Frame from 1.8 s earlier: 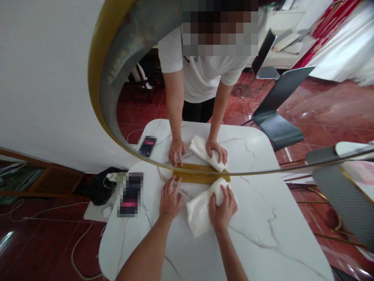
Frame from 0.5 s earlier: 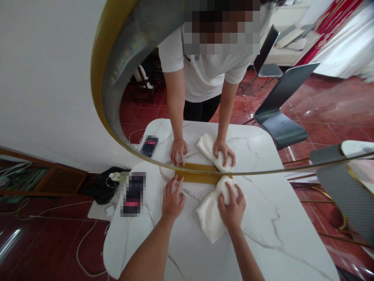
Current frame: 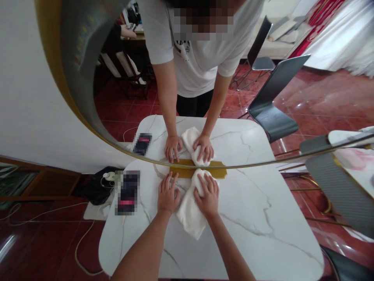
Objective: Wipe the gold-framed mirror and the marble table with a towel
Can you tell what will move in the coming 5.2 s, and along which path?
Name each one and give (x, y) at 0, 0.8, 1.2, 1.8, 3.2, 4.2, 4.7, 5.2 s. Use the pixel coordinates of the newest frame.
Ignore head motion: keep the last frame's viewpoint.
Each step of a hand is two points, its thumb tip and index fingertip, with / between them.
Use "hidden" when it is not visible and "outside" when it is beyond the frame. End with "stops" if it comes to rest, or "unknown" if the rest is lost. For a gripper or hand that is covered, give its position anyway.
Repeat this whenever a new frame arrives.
white towel: (195, 204) (224, 211) (213, 212) (189, 213) (224, 204) (187, 201) stops
right hand: (198, 189)/(200, 175) (228, 197)/(231, 185) (216, 194)/(213, 182) (186, 194)/(182, 182) (230, 188)/(233, 178) (189, 187)/(184, 176) (207, 195)/(211, 180) (207, 191)/(208, 176)

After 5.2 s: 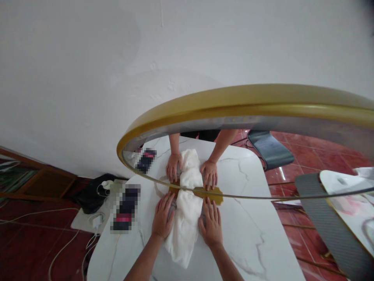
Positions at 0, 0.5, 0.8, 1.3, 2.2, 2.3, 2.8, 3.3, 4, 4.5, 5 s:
white towel: (184, 227) (185, 227) (176, 224) (162, 213) (161, 212) (162, 211) (162, 213) (163, 212) (183, 221) (168, 220) (182, 226)
left hand: (173, 211)/(173, 196) (193, 217)/(195, 202) (182, 212)/(186, 198) (171, 202)/(178, 189) (174, 204)/(175, 190) (174, 200)/(171, 186) (175, 210)/(181, 196) (174, 204)/(176, 191) (197, 214)/(196, 199) (180, 209)/(179, 196) (196, 215)/(196, 201)
right hand: (203, 218)/(205, 202) (203, 217)/(205, 201) (202, 216)/(203, 201) (187, 217)/(187, 200) (188, 214)/(186, 198) (187, 214)/(186, 198) (188, 214)/(187, 197) (198, 214)/(202, 198) (207, 218)/(210, 202) stops

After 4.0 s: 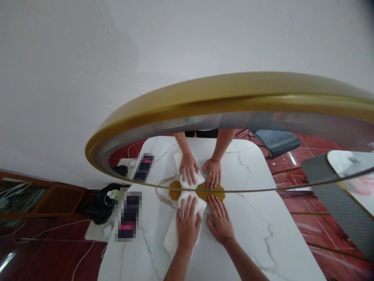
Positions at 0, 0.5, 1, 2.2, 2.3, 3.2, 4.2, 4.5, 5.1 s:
white towel: (184, 222) (169, 223) (184, 226) (170, 225) (171, 226) (166, 219) (166, 221) (170, 224) (171, 226)
left hand: (198, 213)/(195, 198) (180, 210)/(178, 197) (197, 214)/(195, 200) (180, 211)/(178, 198) (182, 212)/(181, 199) (176, 203)/(176, 191) (176, 206)/(176, 192) (182, 218)/(183, 203) (183, 215)/(178, 201)

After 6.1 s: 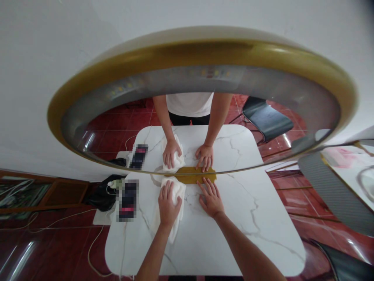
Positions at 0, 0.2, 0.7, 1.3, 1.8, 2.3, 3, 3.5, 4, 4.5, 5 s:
white towel: (170, 207) (177, 206) (176, 204) (178, 204) (168, 203) (164, 202) (165, 204) (179, 203) (174, 203) (176, 203) (161, 203)
left hand: (178, 196)/(174, 183) (188, 202)/(190, 186) (188, 199)/(188, 185) (190, 202)/(192, 187) (177, 193)/(177, 182) (171, 188)/(170, 177) (173, 190)/(173, 179) (191, 199)/(194, 187) (185, 196)/(188, 184) (187, 198)/(191, 186) (170, 190)/(168, 178)

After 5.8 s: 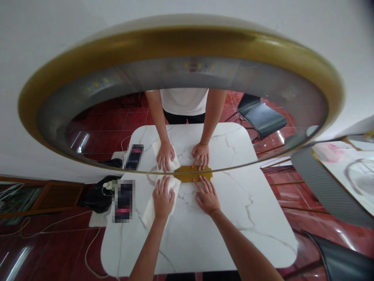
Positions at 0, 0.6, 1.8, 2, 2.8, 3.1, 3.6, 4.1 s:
white towel: (162, 202) (199, 209) (206, 205) (210, 202) (215, 200) (217, 210) (213, 211) (199, 237)
left hand: (171, 190)/(169, 177) (187, 198)/(188, 185) (175, 195)/(175, 182) (174, 195)/(175, 182) (174, 195)/(176, 182) (174, 195)/(176, 182) (173, 197)/(175, 183) (175, 228)/(178, 212)
right hand: (200, 194)/(195, 180) (202, 195)/(205, 180) (200, 194)/(196, 181) (205, 190)/(204, 177) (211, 188)/(210, 175) (209, 198)/(209, 184) (205, 200)/(204, 186) (189, 261)/(174, 245)

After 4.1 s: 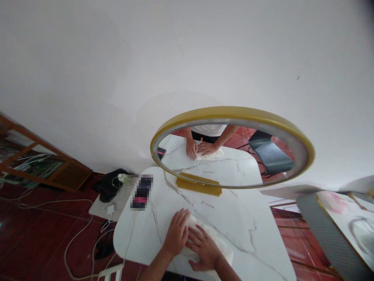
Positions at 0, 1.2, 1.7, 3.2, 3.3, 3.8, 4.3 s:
white towel: (206, 240) (198, 216) (198, 205) (194, 245) (194, 247) (194, 239) (197, 220)
left hand: (185, 226)/(191, 212) (189, 216)/(191, 207) (190, 203)/(192, 195) (181, 249)/(185, 236) (181, 249)/(185, 235) (182, 242)/(187, 229) (186, 221)/(190, 211)
right hand: (193, 261)/(183, 240) (194, 228)/(194, 210) (195, 213)/(195, 197) (188, 264)/(189, 241) (188, 265)/(189, 241) (189, 258)/(190, 234) (192, 235)/(192, 215)

